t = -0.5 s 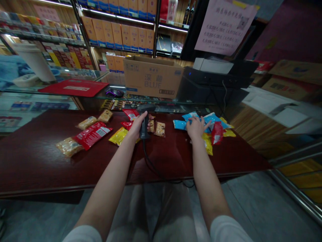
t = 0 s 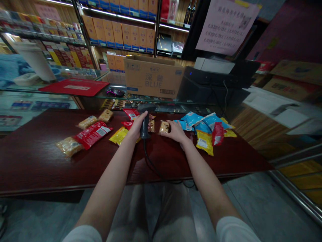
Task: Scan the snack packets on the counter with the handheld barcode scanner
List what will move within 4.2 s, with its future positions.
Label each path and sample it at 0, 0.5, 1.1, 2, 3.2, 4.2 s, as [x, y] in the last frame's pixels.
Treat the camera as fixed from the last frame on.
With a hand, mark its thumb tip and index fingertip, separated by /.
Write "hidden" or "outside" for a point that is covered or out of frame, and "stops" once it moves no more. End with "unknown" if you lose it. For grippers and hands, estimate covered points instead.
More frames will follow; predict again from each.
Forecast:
black handheld barcode scanner: [145, 121] [150, 124] [156, 129] [140, 120] [142, 122] [154, 125]
small clear-wrapped pastry: [164, 128] [181, 114] [172, 119] [207, 114] [202, 128] [202, 128]
small clear-wrapped pastry: [151, 126] [151, 126] [151, 126] [151, 126] [166, 126] [173, 117]
right hand: [160, 133]/[164, 122] [190, 113]/[180, 115] [178, 116]/[170, 117] [197, 119]/[208, 110] [163, 129]/[164, 124] [177, 115]/[175, 116]

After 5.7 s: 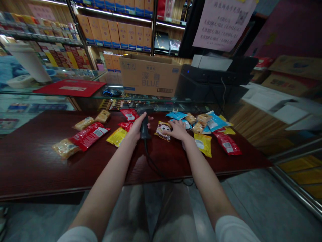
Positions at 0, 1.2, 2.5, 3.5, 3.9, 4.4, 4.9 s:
black handheld barcode scanner: [144, 124] [156, 128] [137, 124] [138, 125] [145, 123] [151, 127] [150, 126]
yellow cartoon-face snack packet: [164, 130] [177, 116] [192, 117] [190, 133] stops
red snack packet: [126, 126] [126, 126] [140, 128] [158, 127] [176, 113] [172, 113] [172, 113]
left hand: [147, 112]/[149, 117] [162, 117]/[164, 125] [143, 112]/[143, 119] [142, 107]/[149, 114] [149, 109]/[153, 117] [157, 115]/[160, 122] [156, 113]/[160, 120]
right hand: [162, 132]/[167, 123] [183, 114]/[180, 111] [184, 118]/[192, 112] [162, 131]/[163, 121] [178, 120]/[180, 112] [175, 121]/[176, 111] [174, 121]/[175, 111]

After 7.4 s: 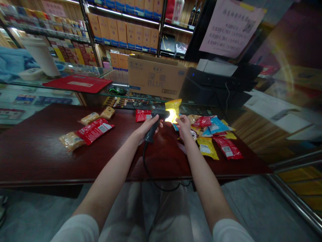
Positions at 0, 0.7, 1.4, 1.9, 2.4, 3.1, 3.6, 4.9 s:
black handheld barcode scanner: [154, 124] [156, 125] [142, 118] [144, 120] [144, 119] [145, 124] [146, 122] [159, 126]
yellow snack packet: [173, 111] [174, 110] [196, 120] [191, 120] [199, 121] [193, 118] stops
red snack packet: [143, 116] [143, 116] [143, 116] [143, 116] [152, 115] [157, 127] [172, 119] [174, 114]
left hand: [160, 113]/[162, 122] [160, 114]/[164, 123] [147, 108]/[147, 115] [152, 115]/[150, 123] [149, 110]/[149, 115] [150, 112]/[154, 120] [150, 108]/[154, 116] [166, 118]/[166, 128]
right hand: [175, 118]/[179, 119] [175, 117]/[180, 118] [203, 121]/[201, 116] [194, 119]/[191, 115] [185, 119]/[182, 117] [166, 126]/[168, 123] [180, 118]/[182, 119] [180, 118]/[183, 120]

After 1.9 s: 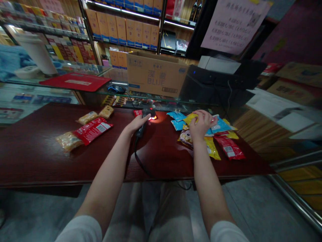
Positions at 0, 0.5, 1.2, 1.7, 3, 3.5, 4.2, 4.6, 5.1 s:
black handheld barcode scanner: [144, 120] [144, 118] [144, 124] [145, 121] [159, 126] [157, 125] [145, 121] [127, 111] [110, 108]
yellow snack packet: [192, 120] [201, 120] [196, 117] stops
red snack packet: [145, 115] [152, 115] [157, 127] [173, 118] [176, 113] [176, 112] [194, 116] [183, 121] [183, 121]
small clear-wrapped pastry: [106, 112] [106, 112] [106, 112] [106, 112] [106, 112] [106, 112] [106, 112] [106, 112] [124, 114]
clear-wrapped golden pastry: [69, 141] [69, 141] [69, 141] [69, 141] [69, 141] [69, 141] [69, 141] [69, 141] [74, 145]
left hand: [152, 114]/[150, 122] [148, 110]/[149, 114] [150, 111]/[154, 119] [150, 107]/[154, 115] [166, 117]/[166, 128] [165, 115]/[166, 124] [154, 115]/[152, 118] [134, 109]/[133, 111] [115, 104]/[117, 107]
right hand: [196, 118]/[192, 114] [186, 118]/[182, 116] [166, 126]/[169, 122] [181, 117]/[183, 119] [180, 117]/[183, 119] [181, 116]/[184, 118] [203, 115]/[202, 112] [195, 120]/[194, 119] [195, 120]/[195, 119]

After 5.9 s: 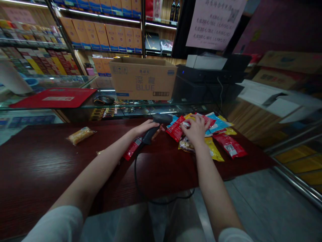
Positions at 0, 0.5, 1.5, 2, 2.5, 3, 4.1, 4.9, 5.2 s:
black handheld barcode scanner: [153, 128] [143, 133] [141, 136] [143, 136] [137, 134] [133, 135] [122, 135] [126, 138] [126, 140]
small clear-wrapped pastry: [158, 131] [154, 135] [172, 123] [166, 128] [180, 120] [211, 122] [218, 136] stops
large red snack packet: [133, 148] [122, 146] [122, 146] [122, 146] [122, 146] [137, 143] [135, 141] [152, 133] [153, 134]
clear-wrapped golden pastry: [80, 175] [106, 172] stops
left hand: [160, 125]/[161, 127] [151, 125]/[149, 129] [146, 128]/[151, 133] [147, 128]/[151, 136] [143, 126]/[147, 133] [140, 124]/[140, 129] [127, 119]/[131, 125] [132, 122]/[135, 127] [136, 123]/[136, 129]
right hand: [183, 123]/[184, 122] [157, 138]/[153, 126] [174, 122]/[169, 119] [170, 127]/[164, 123] [179, 120]/[180, 113] [207, 123]/[205, 117] [146, 143]/[145, 140] [155, 137]/[158, 123] [155, 141]/[158, 131]

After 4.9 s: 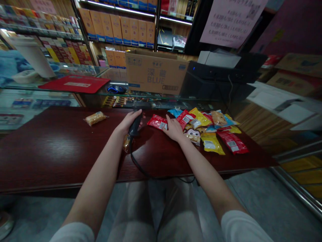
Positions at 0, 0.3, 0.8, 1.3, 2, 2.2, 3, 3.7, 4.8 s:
black handheld barcode scanner: [135, 124] [136, 125] [143, 122] [148, 124] [149, 124] [134, 123] [150, 113] [145, 121] [151, 122]
large red snack packet: [158, 122] [160, 124] [170, 118] [175, 115] [174, 115] [177, 114] [212, 113] [211, 115] [211, 115]
clear-wrapped golden pastry: [126, 143] [126, 143] [126, 143] [126, 143] [126, 143] [128, 143] [151, 130] [154, 129] [173, 113]
left hand: [143, 110]/[144, 114] [147, 110]/[145, 116] [152, 113]/[151, 120] [154, 114]/[157, 124] [154, 114]/[157, 123] [143, 115]/[143, 124] [152, 101]/[157, 110] [147, 108]/[153, 115] [153, 114]/[160, 120]
right hand: [161, 127]/[165, 115] [161, 130]/[164, 122] [168, 120]/[173, 114] [176, 115]/[179, 110] [175, 115]/[179, 111] [179, 114]/[181, 110] [213, 113]/[224, 108] [155, 132]/[158, 127] [169, 120]/[175, 114]

